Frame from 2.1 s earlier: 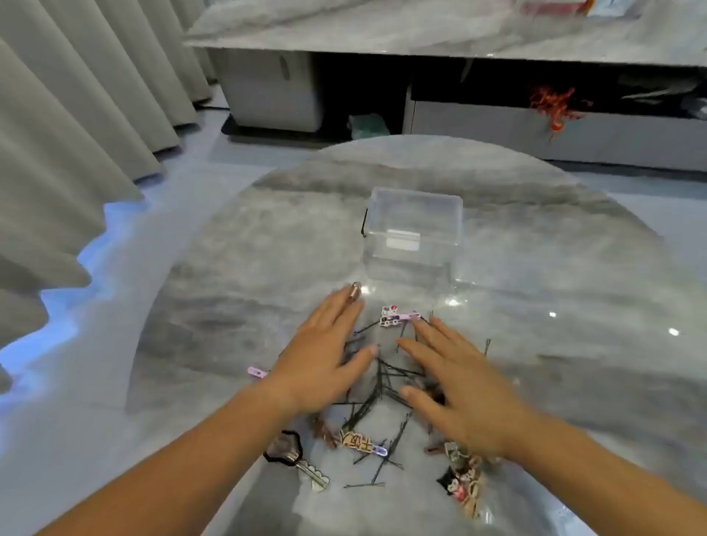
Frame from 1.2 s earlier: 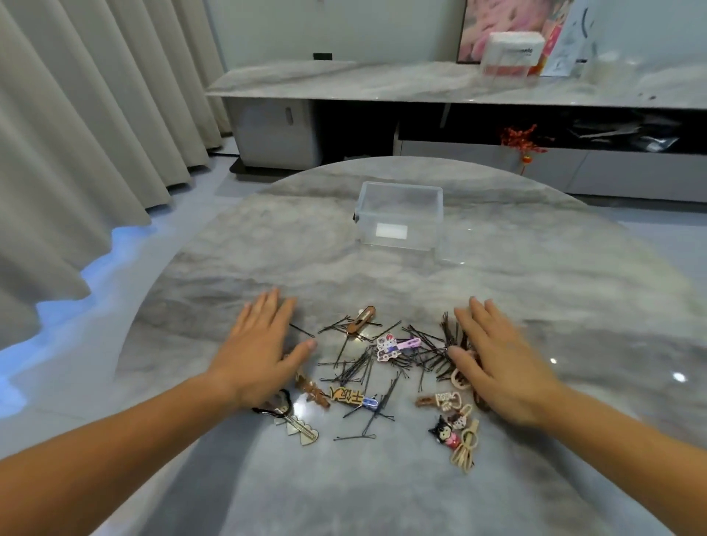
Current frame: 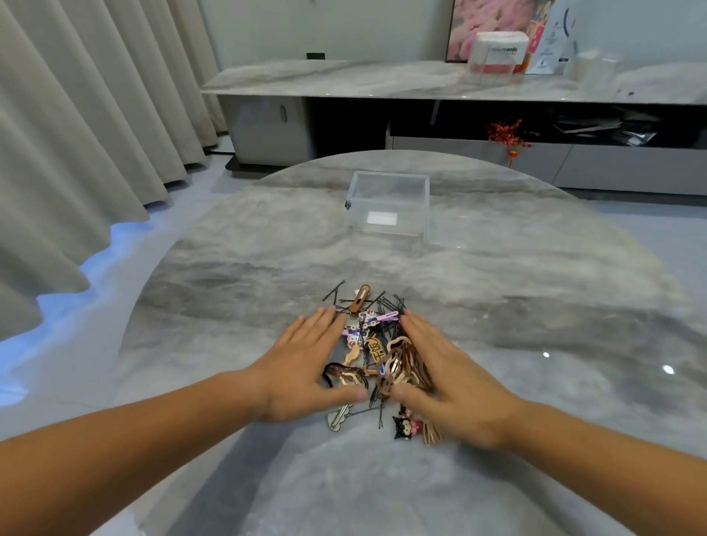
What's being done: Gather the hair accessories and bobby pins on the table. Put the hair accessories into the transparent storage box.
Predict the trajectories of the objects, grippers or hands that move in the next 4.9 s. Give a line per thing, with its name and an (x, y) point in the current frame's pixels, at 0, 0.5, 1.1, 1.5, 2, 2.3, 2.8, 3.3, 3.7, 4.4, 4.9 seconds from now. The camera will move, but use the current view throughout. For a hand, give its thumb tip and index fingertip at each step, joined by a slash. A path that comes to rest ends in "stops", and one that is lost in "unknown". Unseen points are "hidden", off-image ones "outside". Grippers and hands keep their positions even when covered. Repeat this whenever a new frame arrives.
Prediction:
black wavy hair clip: (346, 377) (353, 369) (340, 380) (332, 388) (344, 371) (352, 325) (377, 178) (376, 214) hidden hidden hidden
cream scalloped hair clip: (339, 417) (335, 403) (340, 402) (346, 395) (362, 378) (375, 327) hidden hidden hidden hidden hidden
small pink hair clip: (350, 333) (350, 338) (358, 350) (365, 350) (370, 330) (368, 283) (372, 145) hidden hidden (385, 208) (385, 208)
blue clip with gold lettering: (376, 353) (378, 356) (380, 357) (386, 348) (387, 353) (387, 353) (387, 353) (387, 353) (387, 353) (390, 354) (384, 359)
black and pink cartoon clip: (407, 427) (393, 416) (379, 406) (374, 415) (374, 415) (374, 415) (374, 415) (374, 415) (374, 415) hidden hidden
beige knot hair clip: (429, 430) (420, 376) (399, 375) (392, 368) (398, 384) (398, 384) (398, 384) (398, 384) (398, 384) (406, 373) (411, 366)
cream wavy hair clip: (395, 356) (396, 352) (402, 354) (406, 355) (411, 357) (411, 357) (411, 357) (411, 357) (411, 357) (415, 366) (428, 360)
gold wavy hair clip: hidden hidden (436, 390) (438, 382) (438, 382) (438, 382) (438, 382) (438, 382) (438, 382) (434, 359) hidden
tan wavy hair clip: hidden hidden hidden (402, 350) (407, 323) (407, 280) (413, 168) (393, 217) stops
left hand: (368, 392)/(347, 310) (383, 395)/(368, 323) (381, 378)/(376, 335) (378, 366)/(379, 342) (378, 345)/(375, 331) (377, 292)/(374, 287) (387, 142)/(372, 147) (394, 175)/(387, 180) (387, 234)/(376, 240) (398, 400)/(396, 330) (400, 364)/(385, 353)
right hand: (391, 388)/(401, 313) (399, 398)/(396, 317) (409, 383)/(381, 337) (403, 370)/(393, 352) (409, 337)/(412, 339) (414, 292)/(412, 293) (416, 177)/(417, 179) (404, 177)/(408, 176) (415, 275)/(414, 267) (432, 384)/(412, 349) (428, 366)/(429, 358)

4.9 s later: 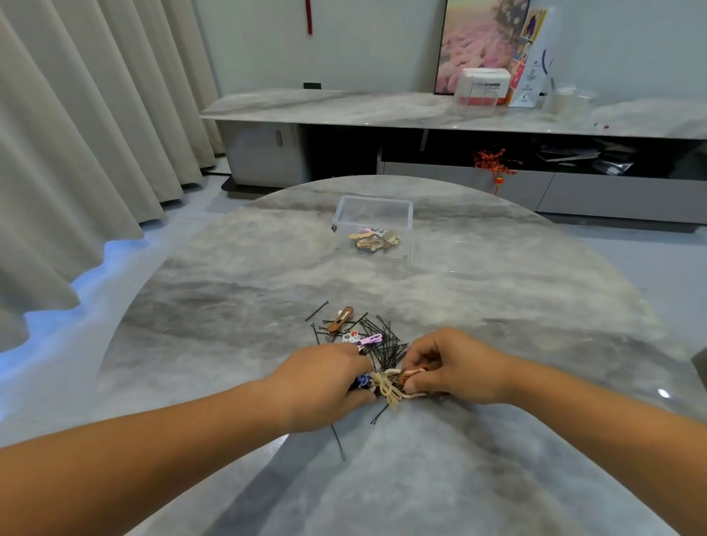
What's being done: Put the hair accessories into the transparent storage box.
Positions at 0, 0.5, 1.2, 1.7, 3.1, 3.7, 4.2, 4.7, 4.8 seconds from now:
purple clip with white cartoon charm: (362, 339) (362, 339) (362, 339) (362, 339) (372, 352) (367, 357) (366, 363) (358, 321) (358, 306)
brown oval snap clip: (340, 319) (340, 319) (347, 317) (369, 303) (372, 309) (407, 361) (419, 351) (420, 329) hidden
blue clip with gold lettering: (363, 380) (320, 321) (336, 316) (331, 297) (360, 236) stops
beige knot hair clip: (389, 387) (391, 424) hidden hidden hidden hidden hidden hidden hidden
cream wavy hair clip: (407, 381) (407, 362) (408, 335) (411, 305) (388, 240) stops
gold wavy hair clip: hidden hidden (421, 367) (420, 335) hidden hidden hidden hidden hidden
pile of black bobby pins: (378, 345) (378, 345) (378, 345) (378, 345) (381, 377) (379, 381) (376, 379) (370, 379) (370, 379)
left hand: (377, 385)/(363, 373) (343, 327)/(325, 339) (349, 333)/(329, 329) (344, 313)/(325, 307) (375, 346)/(363, 338) (374, 380)/(357, 351) (368, 371)/(360, 363) (368, 340)/(354, 335) (368, 325)/(353, 321)
right hand: (404, 387)/(406, 379) (371, 406)/(388, 398) (389, 355)/(396, 344) (391, 321)/(396, 312) (376, 319)/(370, 305) (398, 394)/(388, 357) (403, 368)/(403, 358) (403, 354)/(407, 343) (403, 339)/(407, 330)

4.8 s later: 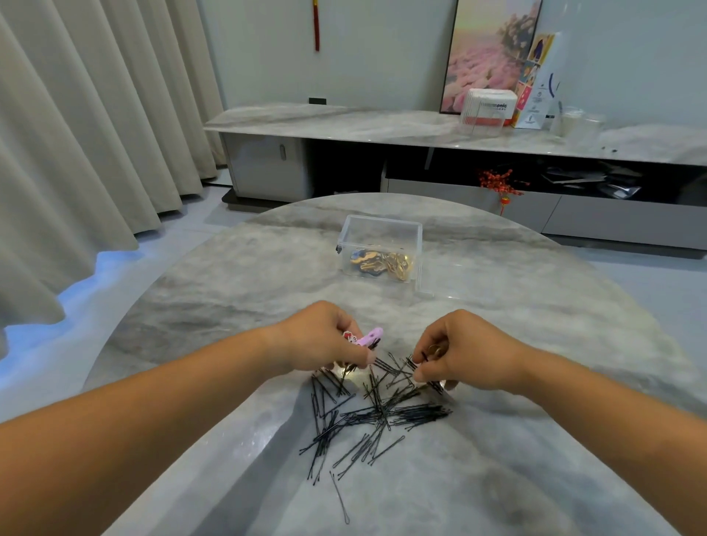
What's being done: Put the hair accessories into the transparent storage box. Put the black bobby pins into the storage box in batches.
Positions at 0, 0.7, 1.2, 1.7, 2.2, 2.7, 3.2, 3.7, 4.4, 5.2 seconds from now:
purple clip with white cartoon charm: (365, 338) (373, 208) (366, 259) stops
bunch of black bobby pins: hidden hidden hidden hidden hidden (366, 386) (354, 364) (367, 225) hidden hidden
bunch of black bobby pins: hidden hidden hidden hidden hidden (419, 385) (418, 367) (410, 242) hidden hidden
left hand: (376, 362)/(360, 356) (383, 218)/(369, 217) (367, 237)/(358, 238) (358, 420)/(335, 366) (357, 427)/(357, 414) (363, 400)/(358, 398) (354, 367)/(355, 373) (366, 234)/(367, 239) (372, 228)/(369, 224) (354, 436)/(343, 390)
right hand: (415, 379)/(419, 368) (384, 230)/(392, 222) (398, 233)/(401, 232) (409, 432)/(398, 380) (411, 430)/(411, 421) (422, 399)/(428, 399) (415, 378)/(421, 379) (408, 249)/(413, 254) (405, 231)/(407, 231) (403, 443)/(410, 406)

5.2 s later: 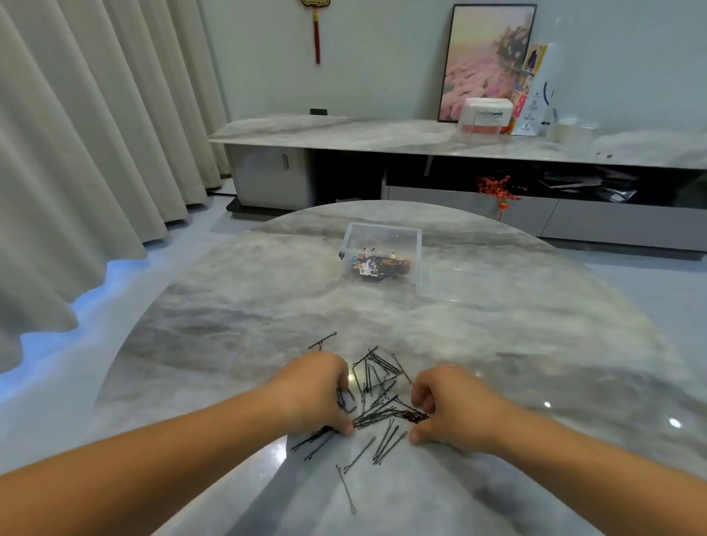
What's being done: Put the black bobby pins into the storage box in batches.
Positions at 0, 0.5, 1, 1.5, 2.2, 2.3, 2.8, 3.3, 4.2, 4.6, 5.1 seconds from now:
pile of black bobby pins: (374, 407) (374, 407) (372, 408) (375, 417) (375, 417) (375, 417) (375, 417) (376, 414) (382, 428) (397, 437) (397, 437)
bunch of black bobby pins: hidden hidden hidden (345, 376) (365, 216) (369, 217) hidden hidden hidden hidden hidden
bunch of black bobby pins: hidden (408, 424) (407, 422) (416, 372) (395, 229) (392, 232) hidden hidden hidden hidden hidden
bunch of black bobby pins: hidden hidden hidden hidden hidden hidden hidden hidden hidden (351, 374) (362, 244)
bunch of black bobby pins: hidden hidden hidden hidden hidden hidden hidden hidden hidden (406, 371) (405, 245)
left hand: (358, 432)/(347, 390) (351, 423)/(353, 390) (352, 421)/(358, 413) (350, 381)/(351, 377) (372, 207)/(372, 205) (373, 220)/(373, 220) (368, 244)/(355, 250) (365, 403)/(352, 365) (359, 417)/(359, 417) (356, 377)/(346, 372) (368, 247)/(358, 245)
right hand: (404, 439)/(411, 404) (415, 432)/(422, 431) (419, 425)/(424, 429) (410, 380)/(419, 380) (392, 233)/(400, 234) (390, 236)/(397, 236) (395, 257)/(397, 261) (374, 432)/(363, 365) (394, 424)/(399, 420) (406, 377)/(410, 380) (406, 250)/(410, 258)

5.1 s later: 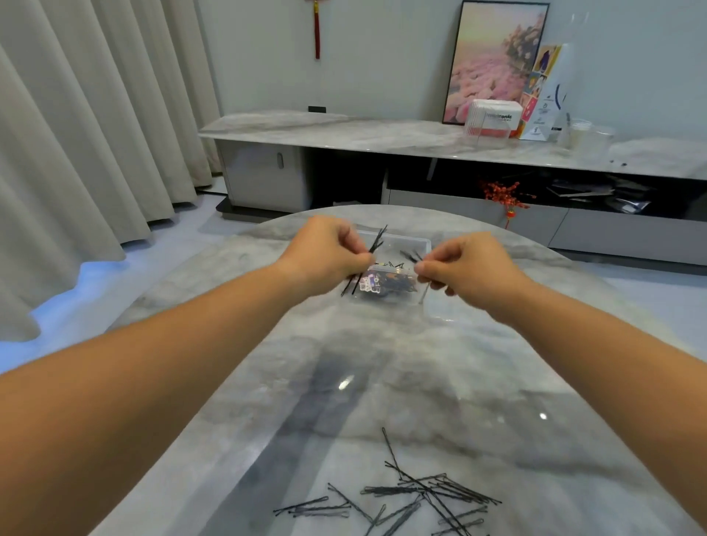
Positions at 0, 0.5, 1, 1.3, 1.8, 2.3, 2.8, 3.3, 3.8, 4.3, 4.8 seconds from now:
pile of black bobby pins: (403, 495) (403, 495) (403, 495) (395, 483) (398, 478) (393, 484) (399, 486) (401, 490) (401, 490) (401, 490) (387, 483)
bunch of black bobby pins: (366, 257) (384, 239) hidden hidden hidden hidden hidden hidden hidden hidden hidden
bunch of black bobby pins: (416, 261) (395, 258) hidden hidden hidden hidden hidden hidden hidden hidden hidden
bunch of black bobby pins: hidden hidden hidden hidden hidden hidden hidden (374, 368) (380, 236) hidden hidden
bunch of black bobby pins: hidden hidden hidden hidden hidden hidden hidden (431, 388) (402, 242) hidden hidden
left hand: (371, 262)/(361, 260) (382, 245)/(375, 243) (373, 276)/(354, 289) (366, 463)/(340, 446) outside/(356, 494) (357, 517)/(349, 509) (342, 506)/(334, 513) (366, 379)/(360, 380) (377, 237)/(375, 234) (360, 293)/(351, 293) (303, 529)/(302, 474)
right hand: (416, 267)/(421, 276) (392, 239)/(400, 242) (395, 348)/(404, 353) (402, 503)/(395, 443) outside/(422, 478) (438, 505)/(439, 496) (447, 494)/(451, 497) (420, 389)/(426, 391) (392, 236)/(398, 241) (401, 316)/(407, 315) (378, 530)/(368, 460)

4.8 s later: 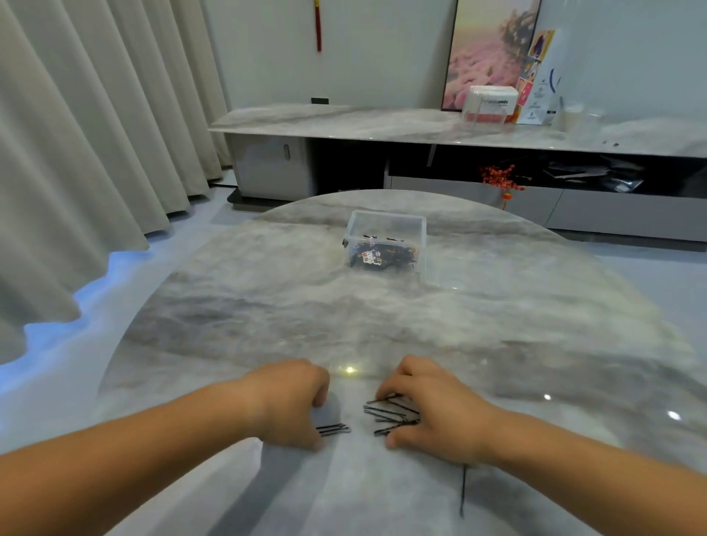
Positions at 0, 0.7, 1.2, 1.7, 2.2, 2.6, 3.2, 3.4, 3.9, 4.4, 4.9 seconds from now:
pile of black bobby pins: (389, 417) (416, 429) (411, 423) (398, 427) (381, 427) stops
bunch of black bobby pins: hidden hidden hidden (391, 413) (378, 388) (367, 368) (366, 368) (363, 347) (378, 204) (382, 238) hidden
bunch of black bobby pins: hidden hidden hidden hidden hidden (424, 401) (415, 378) (433, 355) (408, 209) hidden hidden
left hand: (321, 442)/(318, 405) (380, 413)/(384, 420) (393, 427)/(398, 414) (379, 419)/(384, 416) (371, 401)/(376, 399) (363, 384)/(366, 385) (360, 380)/(366, 384) (359, 358)/(362, 360) (372, 214)/(373, 217) (383, 227)/(377, 215) (372, 365)/(363, 361)
right hand: (380, 439)/(372, 393) (450, 479)/(425, 400) (421, 442)/(420, 416) (427, 442)/(432, 430) (431, 428)/(437, 430) (440, 408)/(441, 406) (420, 378)/(434, 386) (433, 354)/(445, 367) (406, 211)/(413, 211) (404, 218)/(409, 218) (448, 407)/(445, 387)

